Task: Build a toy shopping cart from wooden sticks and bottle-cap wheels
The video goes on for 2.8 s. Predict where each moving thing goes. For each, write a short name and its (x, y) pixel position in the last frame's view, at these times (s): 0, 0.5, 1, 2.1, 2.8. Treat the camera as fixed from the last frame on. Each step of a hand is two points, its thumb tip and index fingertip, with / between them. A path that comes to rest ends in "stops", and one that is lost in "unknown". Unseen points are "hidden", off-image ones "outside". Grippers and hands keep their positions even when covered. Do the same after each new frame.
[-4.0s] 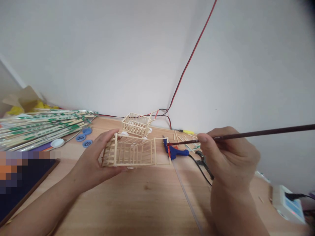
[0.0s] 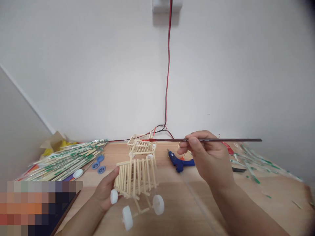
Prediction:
long brown paintbrush: (205, 140) (206, 140) (204, 143) (205, 144) (215, 141)

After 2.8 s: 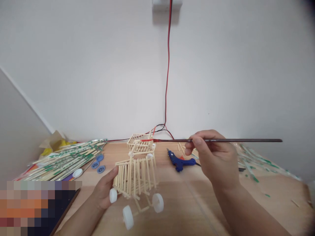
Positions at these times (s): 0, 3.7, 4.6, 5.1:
wooden stick toy cart: (136, 178) (130, 161) (130, 161) hidden
long brown paintbrush: (216, 140) (210, 163) (212, 165) (222, 169)
left hand: (122, 168)/(133, 167) (124, 174)/(109, 147) (125, 173)/(110, 146) unknown
right hand: (194, 137)/(193, 140) (179, 153)/(175, 152) (180, 156)/(175, 154) (183, 158)/(180, 160)

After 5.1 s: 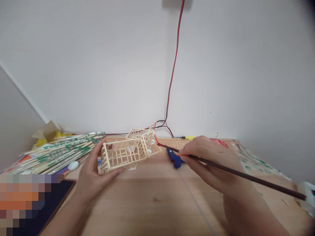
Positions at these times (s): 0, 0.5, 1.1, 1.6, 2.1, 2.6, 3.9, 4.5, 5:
wooden stick toy cart: hidden hidden (124, 156) (126, 160) (127, 160) stops
long brown paintbrush: (226, 169) (241, 161) (217, 129) (205, 129) (207, 129) (207, 131) (236, 137) (230, 138) (238, 137)
right hand: (185, 156)/(181, 157) (193, 151)/(192, 151) (202, 132)/(194, 136) (198, 131)/(191, 136) (197, 131)/(192, 137) (195, 136)/(190, 140) (195, 141)/(192, 144) (190, 142)/(189, 145) (197, 140)/(193, 143)

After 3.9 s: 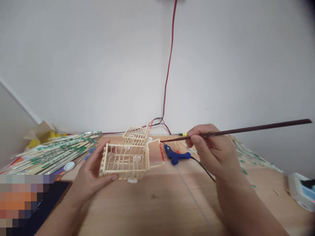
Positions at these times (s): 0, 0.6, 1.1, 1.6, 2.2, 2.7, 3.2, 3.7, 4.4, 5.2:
wooden stick toy cart: (126, 161) (127, 162) (126, 160) (99, 144) (104, 137) (108, 135) (111, 134) stops
long brown paintbrush: (231, 132) (226, 133) (234, 132) (236, 133) (243, 135) (232, 137) (222, 137) (235, 138) (248, 139) (227, 141)
left hand: (118, 171)/(108, 141) (118, 173)/(108, 141) (116, 171)/(107, 140) (91, 147)/(79, 133) (98, 134)/(93, 127) (101, 138)/(100, 128) (100, 134)/(99, 123) (132, 153)/(132, 153) (146, 151)/(147, 144) (112, 147)/(115, 147)
right hand: (191, 137)/(189, 140) (187, 139)/(186, 142) (194, 136)/(190, 139) (204, 134)/(198, 136) (222, 137)/(219, 133) (218, 138)/(214, 137) (210, 138)/(205, 137) (214, 141)/(213, 137) (234, 137)/(232, 136) (212, 143)/(208, 145)

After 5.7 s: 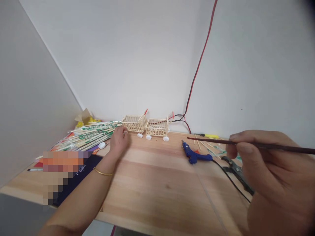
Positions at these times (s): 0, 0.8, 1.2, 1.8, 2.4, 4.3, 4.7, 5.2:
long brown paintbrush: (256, 145) (282, 141) (275, 144) outside hidden (256, 146) stops
left hand: (126, 132)/(127, 131) (144, 136)/(139, 146) (159, 158)/(154, 162) (159, 157)/(152, 161) (162, 160)/(155, 162) (160, 159)/(152, 161) (157, 154)/(152, 156) (127, 139)/(125, 142)
right hand: (239, 144)/(232, 150) (242, 139)/(240, 131) (235, 131)/(228, 122) (280, 127)/(274, 123) unknown

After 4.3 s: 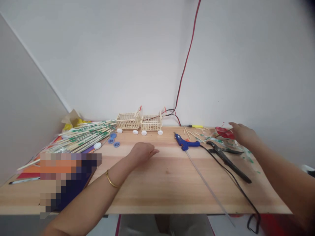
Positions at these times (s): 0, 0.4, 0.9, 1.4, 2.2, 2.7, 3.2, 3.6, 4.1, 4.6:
chopstick pair in green-printed wrapper: hidden hidden hidden hidden hidden hidden hidden (109, 109) (166, 138) (175, 145)
left hand: (158, 150)/(150, 154) (155, 147)/(150, 149) (125, 136)/(122, 140) (99, 141)/(90, 142) (98, 138)/(93, 141) (95, 140)/(92, 142) unknown
right hand: (232, 130)/(229, 125) (224, 132)/(224, 135) (193, 171)/(192, 171) (209, 168)/(205, 169) (210, 172)/(205, 171) (210, 173)/(205, 172) (210, 172)/(205, 171) (210, 173)/(204, 172) (184, 147)/(181, 149) (178, 144)/(176, 149)

